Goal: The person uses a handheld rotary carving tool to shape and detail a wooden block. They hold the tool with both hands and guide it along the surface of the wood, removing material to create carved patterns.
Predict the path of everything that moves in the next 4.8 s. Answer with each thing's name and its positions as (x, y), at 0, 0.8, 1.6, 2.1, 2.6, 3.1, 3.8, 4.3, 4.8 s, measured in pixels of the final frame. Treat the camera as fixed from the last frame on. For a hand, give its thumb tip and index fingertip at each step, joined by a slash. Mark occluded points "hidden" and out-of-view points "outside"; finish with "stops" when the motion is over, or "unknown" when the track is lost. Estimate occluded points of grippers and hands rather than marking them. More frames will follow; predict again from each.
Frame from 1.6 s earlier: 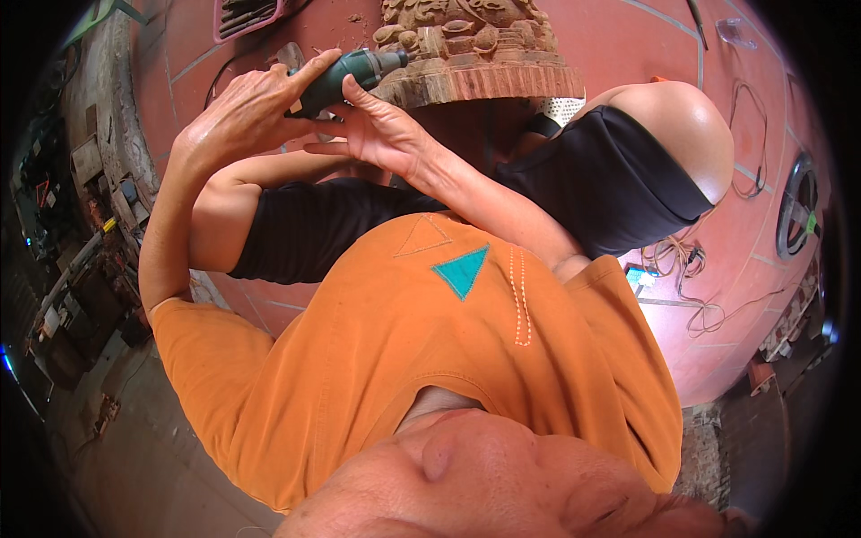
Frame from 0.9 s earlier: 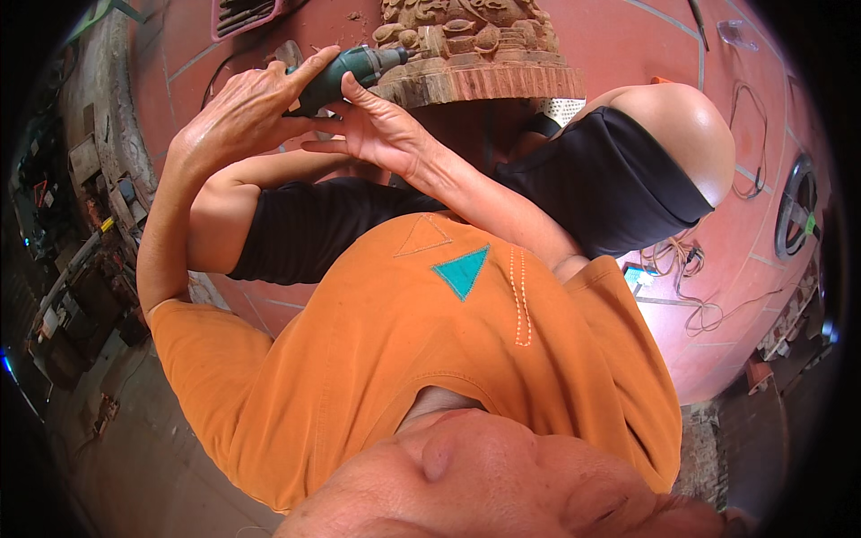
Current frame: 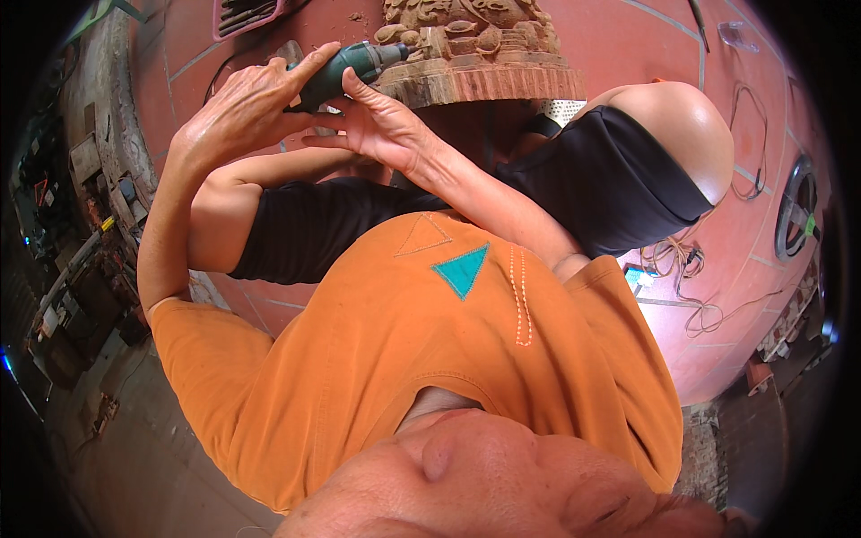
left hand: (311, 117)/(334, 45) (305, 110)/(335, 41) (306, 95)/(341, 26) (303, 102)/(341, 33) (309, 108)/(337, 43) (309, 113)/(339, 47) (313, 122)/(340, 56) (305, 113)/(342, 42) (317, 103)/(348, 32)
right hand: (352, 73)/(317, 82) (352, 68)/(317, 76) (359, 56)/(324, 59) (358, 61)/(323, 65) (357, 68)/(321, 74) (356, 75)/(321, 83) (356, 84)/(319, 91) (359, 70)/(322, 78) (367, 61)/(330, 63)

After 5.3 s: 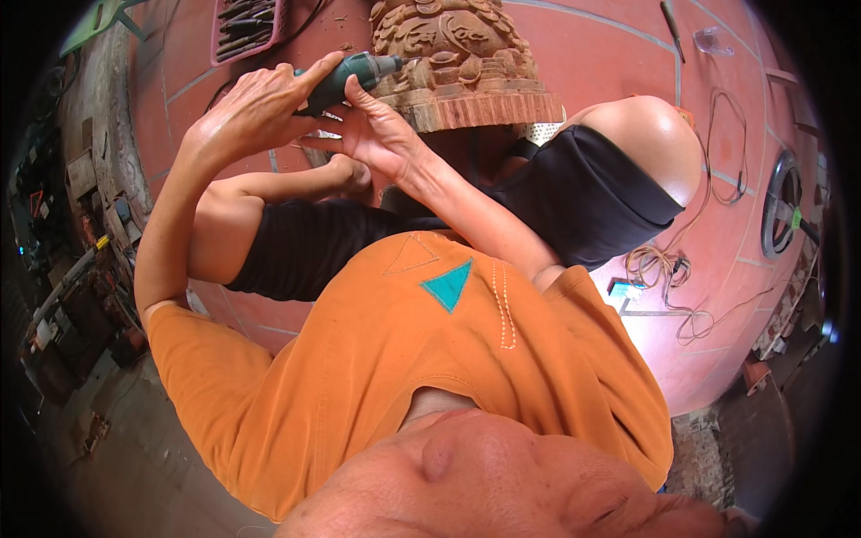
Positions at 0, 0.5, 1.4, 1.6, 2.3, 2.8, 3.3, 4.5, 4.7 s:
green handheld rotary carving tool: (340, 78) (342, 77) (342, 86) (342, 88) (345, 97) (339, 94) (339, 86) (367, 64) (369, 63)
left hand: (306, 117)/(339, 50) (309, 118)/(343, 48) (304, 126)/(341, 58) (304, 130)/(340, 61) (308, 138)/(346, 70) (302, 136)/(337, 65) (301, 131)/(339, 57) (334, 104)/(378, 34) (337, 101)/(379, 33)
right hand: (356, 79)/(324, 79) (359, 77)/(325, 79) (359, 85)/(320, 89) (358, 89)/(320, 93) (358, 97)/(324, 102) (353, 95)/(316, 101) (354, 87)/(316, 94) (384, 63)/(347, 63) unknown

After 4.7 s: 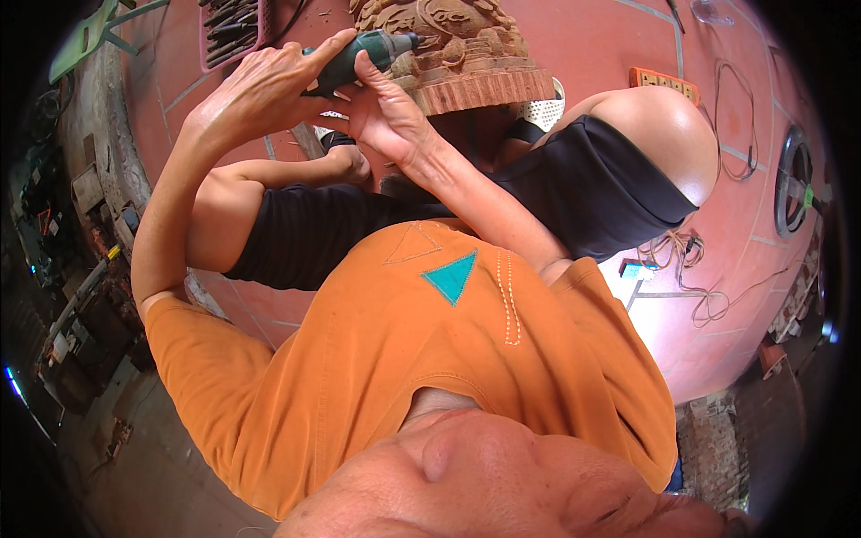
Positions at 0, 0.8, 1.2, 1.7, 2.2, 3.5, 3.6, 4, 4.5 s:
green handheld rotary carving tool: (351, 58) (344, 65) (341, 68) (335, 70) (333, 70) (341, 68) (342, 66) (348, 62) (352, 54)
left hand: (324, 99)/(357, 27) (315, 108)/(349, 36) (309, 111)/(344, 38) (306, 113)/(337, 40) (303, 112)/(332, 43) (308, 111)/(340, 41) (310, 110)/(345, 38) (316, 103)/(352, 32) (325, 97)/(357, 27)

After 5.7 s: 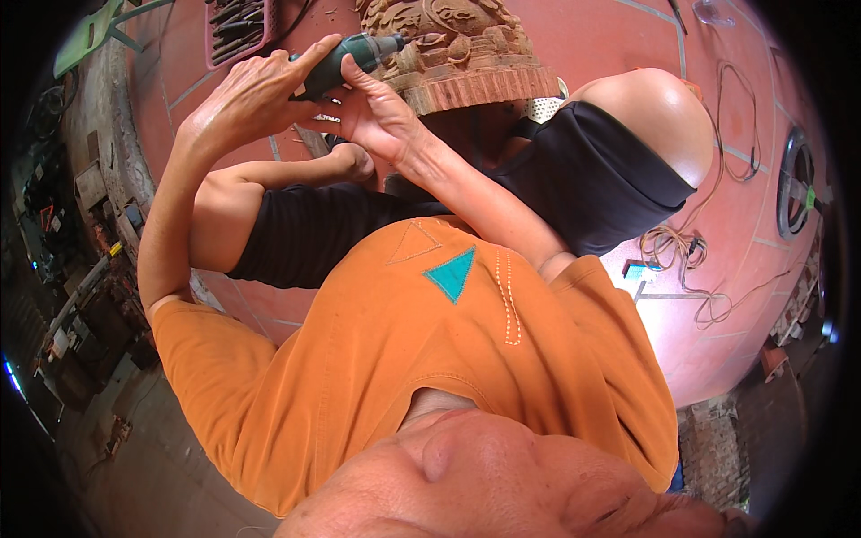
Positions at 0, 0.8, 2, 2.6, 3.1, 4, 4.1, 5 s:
left hand: (307, 102)/(341, 32) (308, 104)/(338, 34) (321, 92)/(356, 24) (313, 99)/(346, 30) (311, 106)/(342, 35) (316, 101)/(344, 32) (315, 102)/(344, 33) (310, 106)/(337, 39)
right hand: (353, 58)/(321, 63) (354, 60)/(322, 63) (367, 50)/(334, 51) (357, 56)/(326, 58) (354, 61)/(322, 65) (357, 57)/(326, 60) (357, 58)/(326, 61) (352, 62)/(320, 66)

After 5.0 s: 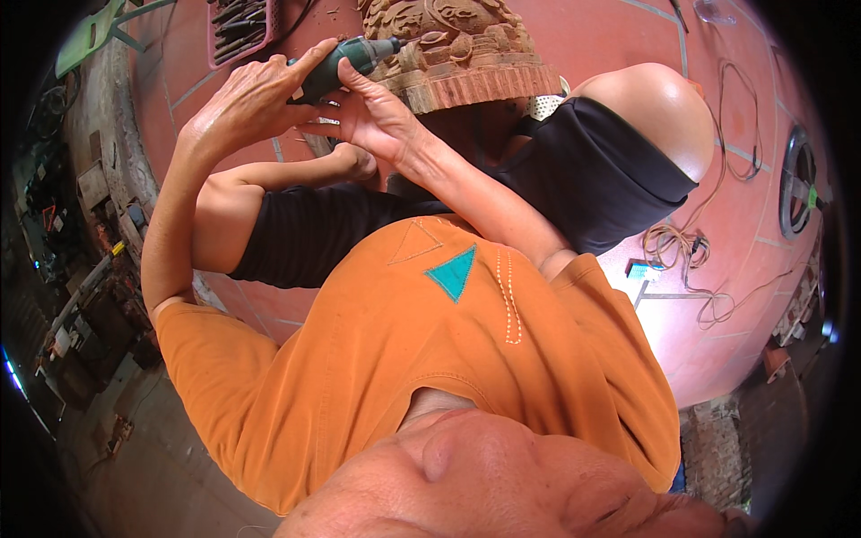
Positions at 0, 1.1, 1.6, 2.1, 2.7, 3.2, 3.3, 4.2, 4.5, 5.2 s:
green handheld rotary carving tool: (334, 65) (349, 51) (345, 52) (351, 50) (343, 52) (336, 58) (336, 58) (338, 63) (346, 63) (356, 61)
left hand: (308, 106)/(333, 38) (317, 92)/(353, 22) (316, 94)/(347, 24) (320, 92)/(356, 22) (314, 95)/(345, 26) (310, 99)/(339, 29) (310, 101)/(340, 30) (303, 107)/(339, 34) (316, 105)/(352, 34) (333, 103)/(367, 31)
right hand: (349, 61)/(317, 66) (364, 50)/(331, 48) (358, 51)/(326, 49) (365, 49)/(332, 48) (356, 52)/(325, 52) (352, 55)/(319, 60) (351, 55)/(318, 62) (353, 59)/(316, 65) (361, 60)/(326, 62) (369, 55)/(335, 58)

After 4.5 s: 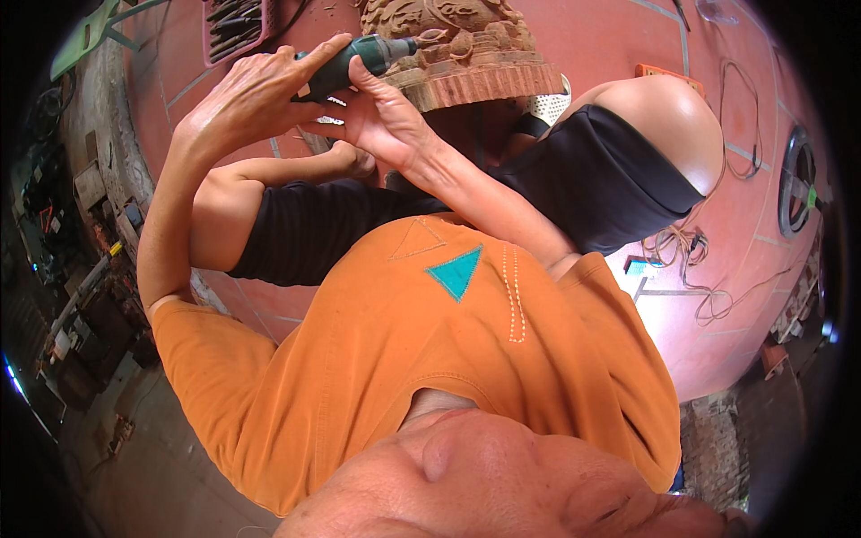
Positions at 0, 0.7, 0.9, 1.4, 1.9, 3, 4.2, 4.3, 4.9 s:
left hand: (316, 105)/(353, 32) (333, 103)/(369, 30) (335, 102)/(370, 30) (327, 105)/(360, 33) (318, 112)/(346, 39) (338, 97)/(374, 26) (323, 105)/(358, 32) stops
right hand: (362, 59)/(326, 61) (371, 55)/(335, 57) (372, 55)/(339, 57) (364, 58)/(330, 61) (356, 64)/(324, 66) (375, 50)/(343, 53) (360, 58)/(329, 61) stops

